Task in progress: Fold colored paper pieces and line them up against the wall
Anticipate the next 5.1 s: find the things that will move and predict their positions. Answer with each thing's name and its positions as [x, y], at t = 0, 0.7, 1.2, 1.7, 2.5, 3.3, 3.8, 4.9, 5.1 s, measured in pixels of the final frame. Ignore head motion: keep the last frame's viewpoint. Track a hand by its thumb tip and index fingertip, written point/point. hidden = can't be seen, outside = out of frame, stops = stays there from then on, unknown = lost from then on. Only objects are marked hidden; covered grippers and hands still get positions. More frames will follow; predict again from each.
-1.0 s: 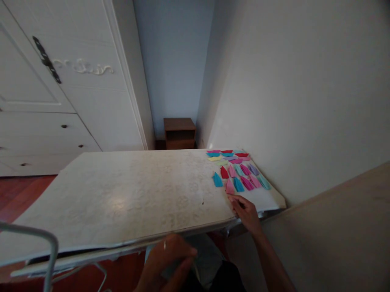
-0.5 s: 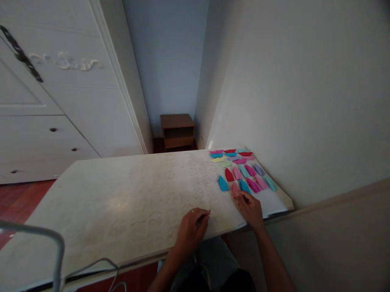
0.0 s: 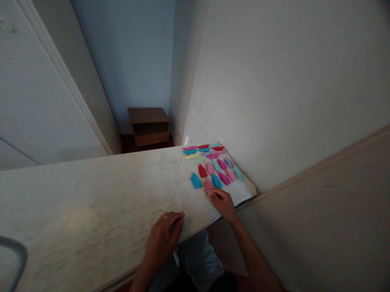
red folded paper boat: [202, 171] [202, 171] [194, 171] [175, 181] [88, 198] [58, 213] stops
blue folded paper boat: [196, 181] [196, 181] [188, 181] hidden hidden [53, 234] stops
pink folded paper boat: [208, 185] [208, 185] hidden hidden [125, 218] hidden hidden hidden hidden
yellow folded paper boat: [191, 157] [191, 157] [191, 157] [191, 157] [191, 157] [191, 157] [188, 158] [168, 164] [163, 166]
blue folded paper boat: [217, 182] [217, 182] [212, 189] [193, 199] [165, 196] [164, 200] stops
pink folded paper boat: [210, 168] [210, 168] [202, 172] [183, 183] [140, 193] stops
light blue folded paper boat: [216, 165] [216, 165] [208, 172] [189, 181] [159, 175] stops
magenta folded paper boat: [225, 178] [225, 178] hidden hidden [173, 201] [177, 204] stops
magenta folded paper boat: [190, 148] [190, 148] [190, 148] [190, 148] [190, 148] [190, 148] hidden [184, 149] [159, 153]
magenta folded paper boat: [222, 164] [222, 164] [212, 171] [197, 172] [169, 173] [176, 174] stops
lavender folded paper boat: [229, 163] [229, 162] hidden hidden hidden [183, 170] stops
left hand: [181, 220]/[184, 217] [182, 212]/[183, 209] [213, 191]/[205, 175] [192, 203]/[186, 187] [112, 224]/[99, 200] [142, 223]/[143, 210] [138, 219]/[137, 208] [137, 220]/[139, 210] [131, 220]/[126, 207]
right hand: [210, 192]/[207, 195] [223, 169]/[225, 160] [212, 177]/[211, 167] [193, 188]/[190, 177] [169, 184]/[170, 173] [197, 158]/[198, 148] [185, 162]/[185, 153] [180, 150]/[180, 151] [152, 156]/[156, 159]

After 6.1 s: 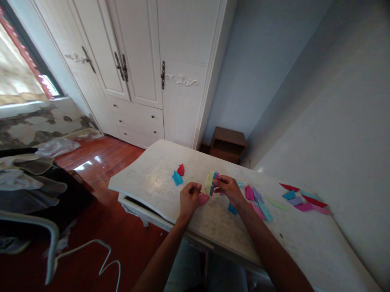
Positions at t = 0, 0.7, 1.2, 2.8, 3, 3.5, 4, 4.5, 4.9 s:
yellow folded paper boat: [208, 182] [196, 185] [190, 178] stops
blue folded paper boat: [233, 208] [233, 208] [233, 208] [233, 208] [233, 208] [233, 208] [233, 208] [234, 204] [222, 203]
magenta folded paper boat: [256, 213] [256, 213] [256, 213] [256, 213] [256, 213] [256, 213] [256, 213] [248, 218] [243, 225]
magenta folded paper boat: [217, 176] [221, 183] [220, 183] [225, 183] [225, 183] [225, 183] [225, 183] [225, 183] hidden
magenta folded paper boat: [249, 193] [249, 193] [249, 193] [249, 193] [249, 193] [249, 193] [249, 193] [232, 185] [224, 181]
lavender folded paper boat: [258, 193] [258, 193] [258, 193] [258, 193] [258, 193] [258, 193] [258, 193] [240, 193] [223, 189]
light blue folded paper boat: [266, 212] [266, 212] [266, 212] [266, 212] [266, 212] [266, 212] [257, 207] hidden hidden
pink folded paper boat: [258, 209] [258, 209] [258, 209] [258, 209] [258, 209] [258, 209] [258, 209] [247, 211] hidden
blue folded paper boat: [289, 195] [289, 195] [289, 195] [291, 192] [288, 193] [290, 201] [266, 194] [246, 193] [238, 193]
left hand: [201, 184]/[201, 188] [195, 178]/[195, 181] [210, 181]/[207, 176] [214, 198]/[215, 196] [214, 197]/[214, 195] [214, 197]/[213, 195] [212, 195]/[212, 196] [212, 197]/[213, 197] [218, 202]/[221, 195]
right hand: [213, 180]/[213, 181] [219, 181]/[218, 183] [218, 180]/[216, 183] [290, 195]/[293, 190] [284, 200]/[286, 194] [287, 206]/[286, 199] [266, 206]/[261, 197] [251, 200]/[245, 192] [231, 214]/[230, 191]

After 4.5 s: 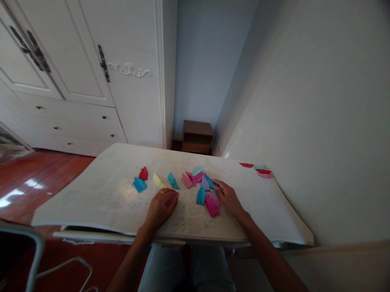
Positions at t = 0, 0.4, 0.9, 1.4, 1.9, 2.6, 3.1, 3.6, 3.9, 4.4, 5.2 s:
blue folded paper boat: [140, 185] [140, 185] [140, 185] [140, 185] [140, 185] [140, 185] [140, 185] [139, 184] [148, 187] stops
pink folded paper boat: [157, 203] [157, 203] [157, 203] [157, 203] [157, 203] [157, 203] [154, 199] [153, 196] [153, 190] [151, 196] [151, 196]
blue folded paper boat: [201, 195] [188, 199] [181, 198] [173, 197] [164, 196] stops
light blue folded paper boat: [197, 171] [197, 171] [197, 171] [197, 171] [197, 171] [197, 171] [178, 171] stops
magenta folded paper boat: [212, 205] [207, 214] [219, 203] [210, 194] [231, 192] hidden hidden [193, 172] stops
magenta folded paper boat: [199, 177] [190, 176] [186, 177] stops
lavender folded paper boat: [205, 183] [187, 184] [183, 190] [179, 196] [175, 202] stops
pink folded paper boat: [213, 198] hidden hidden hidden [225, 188] [202, 162] [177, 163] stops
blue folded paper boat: [210, 182] [201, 185] [191, 188] [183, 192] stops
left hand: [177, 196]/[179, 195] [184, 199]/[186, 191] [191, 204]/[197, 191] [176, 199]/[183, 187] [209, 197]/[212, 187] [203, 207]/[211, 201] [167, 202]/[173, 198] [162, 196]/[149, 178] [158, 193]/[154, 178] [152, 187]/[151, 178] [149, 185]/[151, 179]
right hand: [214, 187]/[210, 180] [197, 207]/[195, 184] [213, 207]/[210, 187] [204, 200]/[202, 179] [227, 194]/[225, 183] [203, 167]/[202, 161] [182, 165]/[177, 161] [202, 183]/[203, 171] [228, 175]/[232, 166] [246, 167]/[250, 163] [235, 161]/[233, 157]

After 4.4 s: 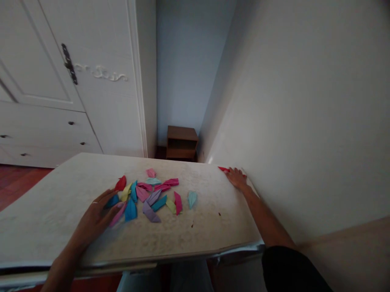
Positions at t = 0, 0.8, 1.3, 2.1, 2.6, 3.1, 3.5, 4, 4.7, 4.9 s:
yellow folded paper boat: [125, 192] [125, 192] [125, 192] [110, 194] [84, 200] stops
pale green folded paper boat: [171, 205] [171, 205] [171, 205] [154, 216] stops
light blue folded paper boat: [192, 200] [192, 200] [192, 200] [177, 201] [163, 202] stops
magenta folded paper boat: [178, 203] [178, 203] [178, 203] [162, 205] stops
red folded paper boat: [224, 169] hidden hidden hidden hidden [168, 192] stops
red folded paper boat: [239, 177] [239, 177] [200, 191] hidden hidden [173, 214] [173, 214] [172, 212] [174, 201] [156, 206]
pink folded paper boat: [241, 181] [241, 181] [218, 193] [164, 221] stops
light blue folded paper boat: [236, 172] [236, 172] [199, 197] hidden hidden [91, 200] [98, 199] [102, 196] stops
left hand: [119, 203]/[120, 192] [114, 202]/[119, 194] [118, 205]/[121, 195] [126, 214]/[123, 195] [122, 211]/[121, 195] [90, 200]/[97, 192] [107, 203]/[104, 193] [113, 210]/[114, 204] [116, 217]/[120, 208] [112, 216]/[117, 209]
right hand: [225, 172]/[229, 168] [214, 167]/[213, 163] [199, 199]/[198, 187] [167, 206]/[163, 199] [165, 194]/[161, 189] [95, 209]/[104, 186] [173, 194]/[173, 184] [180, 206]/[178, 196] [183, 201]/[188, 187] [171, 205]/[176, 190]

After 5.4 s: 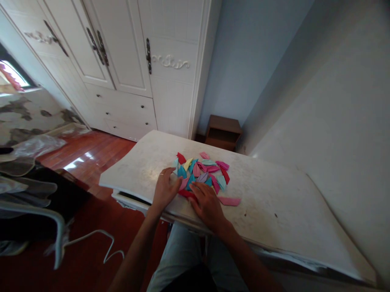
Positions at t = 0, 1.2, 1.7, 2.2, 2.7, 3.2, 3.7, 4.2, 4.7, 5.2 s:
blue folded paper boat: [182, 171] hidden hidden [166, 164] stops
pink folded paper boat: [183, 183] hidden hidden hidden hidden [164, 176] stops
blue folded paper boat: hidden [185, 175] [175, 175] [175, 176] [173, 174] [191, 168] stops
pink folded paper boat: [196, 170] [195, 168] [200, 168] [205, 169] stops
blue folded paper boat: hidden [194, 161] [200, 162] [206, 163] stops
lavender folded paper boat: [204, 194] [204, 194] [204, 194] [204, 194] [204, 194] [204, 194] [204, 194] [212, 191] [214, 188] [210, 186]
blue folded paper boat: [210, 186] [210, 186] [210, 186] [210, 186] [210, 186] [214, 185] [215, 182] [215, 182] [223, 181] [223, 183]
magenta folded paper boat: [215, 184] [215, 184] [215, 184] [215, 184] [215, 184] [222, 187] [230, 190] hidden hidden hidden
red folded paper boat: [187, 195] [169, 190] [169, 190] [169, 190] [169, 190] [169, 190] [175, 193] [177, 185] [173, 187] [173, 187]
left hand: [181, 178]/[177, 169] [190, 184]/[190, 165] [177, 180]/[174, 163] [167, 174]/[170, 168] [168, 169]/[163, 162] [171, 176]/[163, 162] [175, 190]/[171, 170] [205, 198]/[205, 183] [204, 191]/[203, 181] [199, 189]/[199, 180]
right hand: [192, 197]/[188, 185] [196, 169]/[198, 165] [190, 173]/[191, 165] [206, 188]/[204, 176] [176, 189]/[171, 179] [215, 186]/[213, 178] [224, 193]/[221, 181] [221, 191]/[217, 183] [227, 187]/[222, 184] [225, 190]/[219, 181]

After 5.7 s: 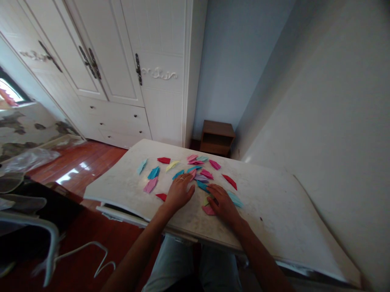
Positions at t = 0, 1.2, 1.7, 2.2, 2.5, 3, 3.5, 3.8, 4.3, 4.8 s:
pink folded paper boat: [193, 174] [185, 184] stops
light blue folded paper boat: [202, 158] [202, 158] [202, 158] [202, 158] [202, 158] [215, 163] [212, 167] stops
magenta folded paper boat: [214, 164] [214, 164] [214, 164] [214, 164] [219, 165] [225, 166] [223, 164] [222, 167] [229, 169] [229, 169]
pink folded paper boat: [192, 157] [192, 157] [184, 154] [177, 151] stops
left hand: [193, 186]/[194, 176] [182, 192]/[186, 190] [181, 192]/[185, 190] [181, 197]/[185, 197] [185, 200]/[188, 201] [185, 199]/[188, 200] [184, 196]/[187, 196] [183, 196]/[187, 195] [182, 195]/[184, 193] [208, 207]/[212, 198]
right hand: [208, 198]/[203, 188] [204, 169]/[205, 170] [183, 164]/[183, 161] [197, 187]/[193, 183] [215, 185]/[211, 180] [222, 176]/[221, 169] [222, 167]/[222, 165] [221, 165]/[221, 164] [231, 167]/[231, 162] [222, 195]/[218, 192]

